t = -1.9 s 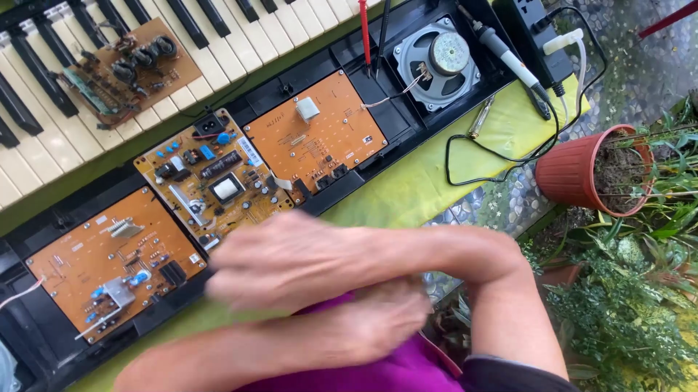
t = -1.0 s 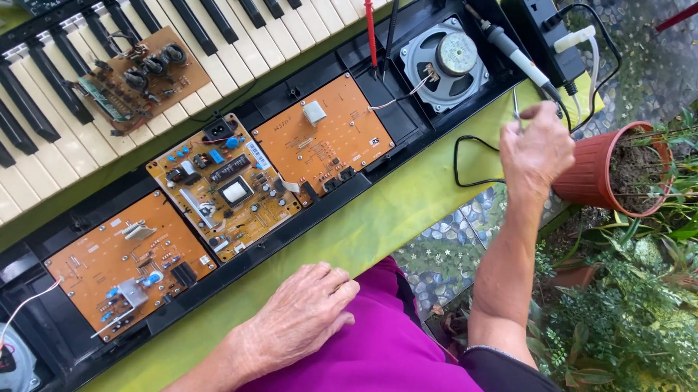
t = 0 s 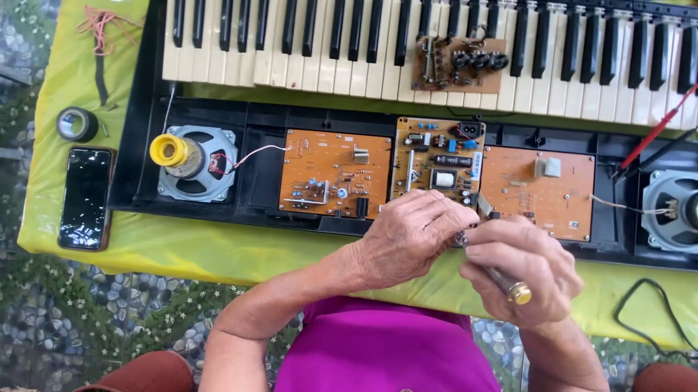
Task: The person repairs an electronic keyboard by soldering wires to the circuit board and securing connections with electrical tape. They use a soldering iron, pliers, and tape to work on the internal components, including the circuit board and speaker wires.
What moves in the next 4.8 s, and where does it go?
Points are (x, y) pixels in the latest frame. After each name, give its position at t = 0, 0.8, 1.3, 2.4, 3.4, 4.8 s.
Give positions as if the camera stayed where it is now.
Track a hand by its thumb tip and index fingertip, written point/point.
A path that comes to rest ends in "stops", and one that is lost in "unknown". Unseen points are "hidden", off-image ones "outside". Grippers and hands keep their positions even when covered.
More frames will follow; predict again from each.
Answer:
clear-handled tester screwdriver: (494, 273) (480, 250) (539, 218) (578, 237) (579, 238) (331, 112)
left hand: (459, 228)/(476, 219) (448, 217)/(444, 202) (325, 218)/(315, 199) (322, 211)/(316, 212) (322, 206)/(313, 207) (315, 209)/(311, 213)
right hand: (467, 263)/(476, 247) (459, 248)/(473, 233) (552, 241)/(556, 230) (616, 250)/(606, 246) (616, 248)/(600, 239) (350, 93)/(351, 89)

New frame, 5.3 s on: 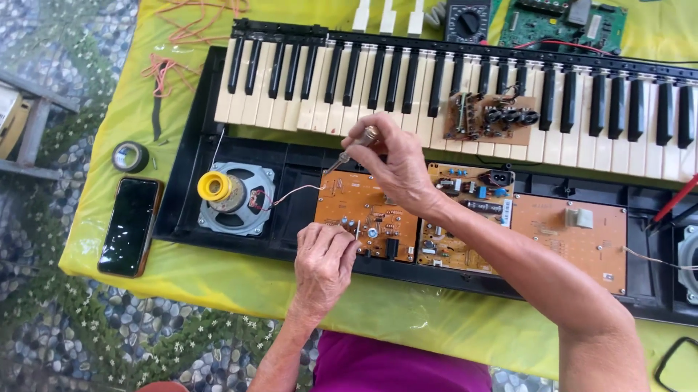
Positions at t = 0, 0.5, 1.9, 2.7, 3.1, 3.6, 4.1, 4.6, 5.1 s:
clear-handled tester screwdriver: (350, 151) (288, 137) (330, 141) (221, 142) hidden hidden hidden hidden hidden
yellow spool of solder wire: (214, 187) (214, 187) (214, 187) (214, 187) (216, 188) (212, 178) (164, 170) (234, 208) (280, 208)
left hand: (359, 239)/(354, 242) (265, 159)/(271, 143) (334, 197)/(323, 174) (202, 162)/(212, 157) (227, 181)/(217, 177) (244, 196)/(212, 171) (172, 165)/(177, 160) (238, 207)/(246, 197) (269, 210)/(279, 199)
right hand: (348, 145)/(354, 133) (280, 142)/(277, 130) (317, 128)/(322, 118) (225, 151)/(223, 145) (210, 154)/(214, 149) (211, 148)/(218, 142) (233, 133)/(221, 128) (250, 201)/(245, 187) (296, 207)/(302, 208)

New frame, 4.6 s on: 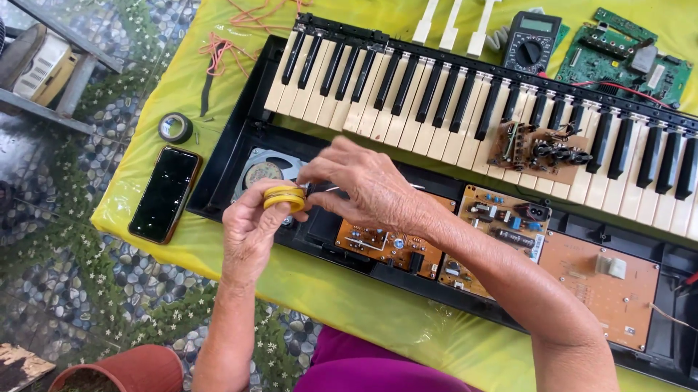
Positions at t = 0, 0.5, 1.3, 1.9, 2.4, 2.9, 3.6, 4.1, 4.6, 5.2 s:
clear-handled tester screwdriver: hidden hidden (444, 208) (459, 219) (465, 237) (482, 272) (521, 258) (524, 264) (518, 266) (497, 269)
yellow spool of solder wire: (284, 199) (332, 208) (426, 208) (432, 230) (408, 241) (403, 259) (423, 270) (426, 272) (435, 271) (423, 268)
left hand: (288, 199)/(295, 191) (315, 207)/(326, 197) (384, 207)/(390, 191) (411, 220)/(416, 209) (389, 226)/(395, 217) (384, 243)/(394, 237) (404, 248)/(411, 242) (404, 249)/(411, 242) (413, 256)/(419, 245) (403, 252)/(409, 241)
right hand: (303, 196)/(301, 182) (346, 209)/(351, 211) (423, 213)/(423, 190) (429, 223)/(431, 213) (446, 226)/(452, 228) (450, 260)/(458, 254) (445, 257)/(438, 256) (454, 254)/(449, 251) (413, 287)/(437, 233) (437, 251)/(440, 248)

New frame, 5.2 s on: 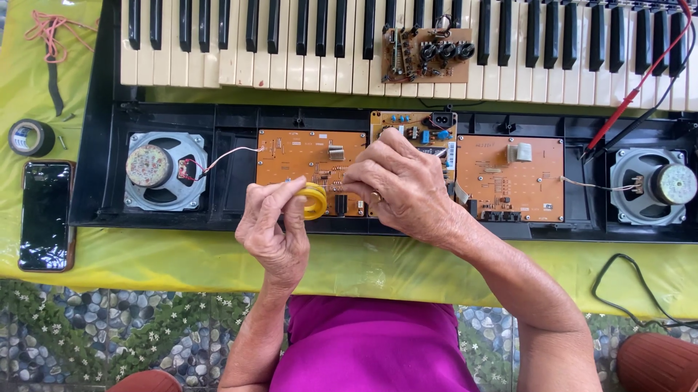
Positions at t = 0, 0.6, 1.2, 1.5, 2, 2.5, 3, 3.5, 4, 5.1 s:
clear-handled tester screwdriver: (401, 181) (396, 199) (421, 165) (420, 169) (351, 189) (341, 175) (380, 167) (365, 147) (344, 162) (336, 168)
yellow spool of solder wire: (312, 200) (306, 194) (317, 197) (303, 195) (296, 183) (287, 180) (223, 209) (238, 193) (267, 181) (267, 177)
left hand: (301, 192)/(307, 179) (289, 188)/(297, 173) (304, 191)/(308, 177) (289, 190)/(293, 175) (279, 183)/(278, 162) (279, 187)/(266, 164) (215, 216)/(202, 199) (223, 192)/(229, 173) (257, 171)/(267, 160) (261, 168)/(269, 158)
right hand: (338, 181)/(342, 177) (365, 180)/(370, 178) (335, 172)/(337, 177) (336, 181)/(339, 166) (303, 211)/(308, 176) (291, 187)/(300, 182) (373, 139)/(350, 131) (363, 149)/(362, 139) (324, 165)/(328, 152) (321, 172)/(320, 160)

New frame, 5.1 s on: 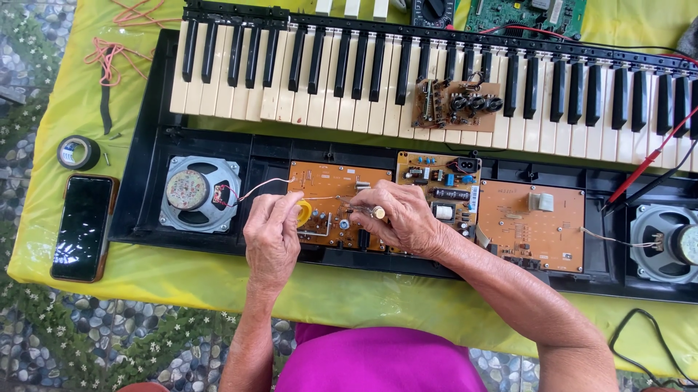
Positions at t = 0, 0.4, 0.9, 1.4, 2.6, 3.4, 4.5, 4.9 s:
left hand: (295, 204)/(303, 194) (294, 204)/(302, 194) (293, 205)/(302, 195) (294, 205)/(303, 194) (296, 205)/(305, 195) (310, 201)/(319, 194) (307, 196)/(315, 192) (306, 196)/(314, 194)

